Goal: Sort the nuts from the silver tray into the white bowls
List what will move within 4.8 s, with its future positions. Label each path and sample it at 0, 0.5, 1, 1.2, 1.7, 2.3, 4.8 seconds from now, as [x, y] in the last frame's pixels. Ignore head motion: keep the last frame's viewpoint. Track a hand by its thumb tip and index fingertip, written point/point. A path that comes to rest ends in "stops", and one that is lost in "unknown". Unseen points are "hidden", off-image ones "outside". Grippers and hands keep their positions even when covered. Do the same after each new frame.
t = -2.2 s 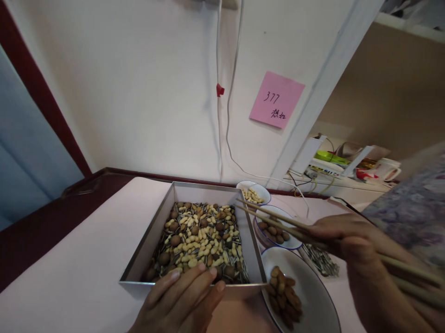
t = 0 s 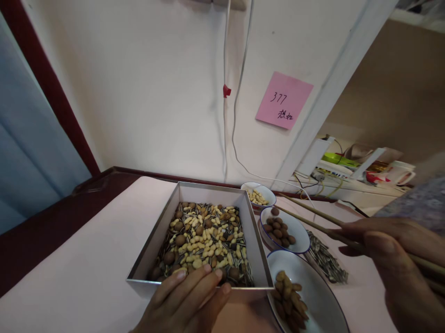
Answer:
pair of wooden chopsticks: hidden [291, 257] [213, 250] [188, 247] [226, 242] [195, 222] hidden
left hand: [220, 311]/[225, 290] [218, 311]/[227, 299] [219, 317]/[226, 309] [223, 316]/[226, 307] [216, 320]/[226, 309] [216, 316]/[227, 305] [216, 316]/[222, 312]

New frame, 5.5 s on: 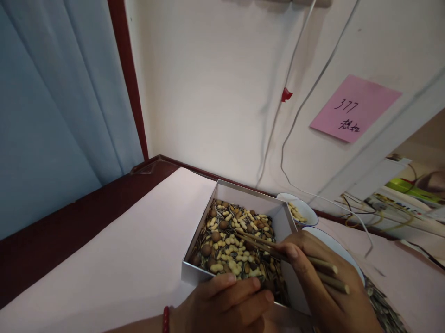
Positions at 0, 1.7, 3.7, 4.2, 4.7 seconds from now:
pair of wooden chopsticks: [285, 253] hidden hidden [357, 283] [341, 292]
left hand: [262, 318]/[267, 326] [260, 319]/[266, 320] [260, 323]/[268, 316] [259, 319]/[266, 320] [258, 317]/[265, 318]

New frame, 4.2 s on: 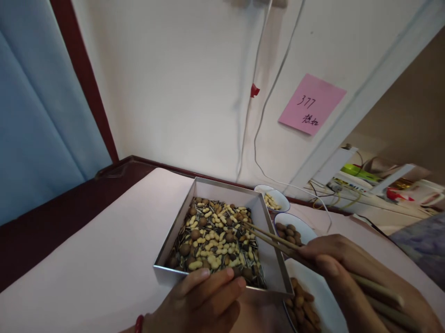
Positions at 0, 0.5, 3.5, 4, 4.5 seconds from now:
pair of wooden chopsticks: [309, 258] [298, 268] hidden hidden hidden
right hand: [316, 261]/[298, 257] [294, 260]/[296, 287] unknown

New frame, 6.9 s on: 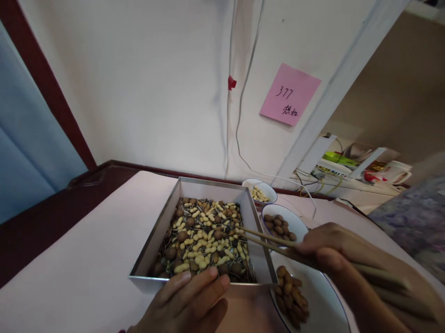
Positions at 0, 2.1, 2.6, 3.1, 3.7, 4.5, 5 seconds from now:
pair of wooden chopsticks: hidden hidden hidden [225, 240] [204, 224] hidden hidden
left hand: [220, 309]/[228, 302] [221, 315]/[228, 310] [220, 315]/[229, 309] [220, 317]/[227, 310] [219, 313]/[228, 302] [218, 314]/[222, 312] [221, 316]/[230, 304]

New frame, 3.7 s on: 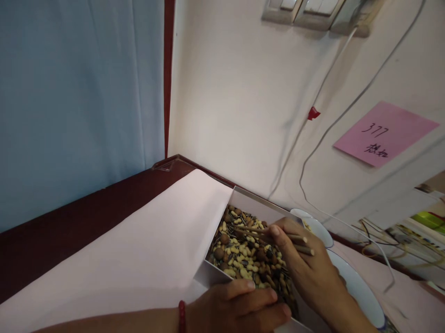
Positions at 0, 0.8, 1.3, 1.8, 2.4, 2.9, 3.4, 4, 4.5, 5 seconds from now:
pair of wooden chopsticks: [275, 237] hidden hidden [357, 291] [294, 263] [300, 265] [289, 262] [321, 279] [351, 292] [386, 308]
left hand: [270, 329]/[282, 324] [272, 330]/[274, 331] outside/[283, 328] [275, 332]/[277, 332] outside outside outside outside/[276, 332] [273, 328]/[282, 330] [272, 328]/[277, 331]

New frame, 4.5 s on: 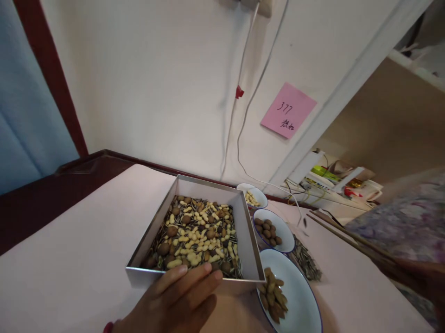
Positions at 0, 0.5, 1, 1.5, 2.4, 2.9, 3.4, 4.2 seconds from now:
pair of wooden chopsticks: [260, 246] [280, 247] [207, 238] [208, 237] hidden hidden hidden [216, 252]
left hand: [207, 305]/[218, 300] [210, 304]/[215, 304] [210, 306]/[215, 308] [211, 308]/[214, 309] [207, 307]/[214, 307] [209, 305]/[218, 302] [210, 309]/[215, 306] [210, 315]/[216, 306]

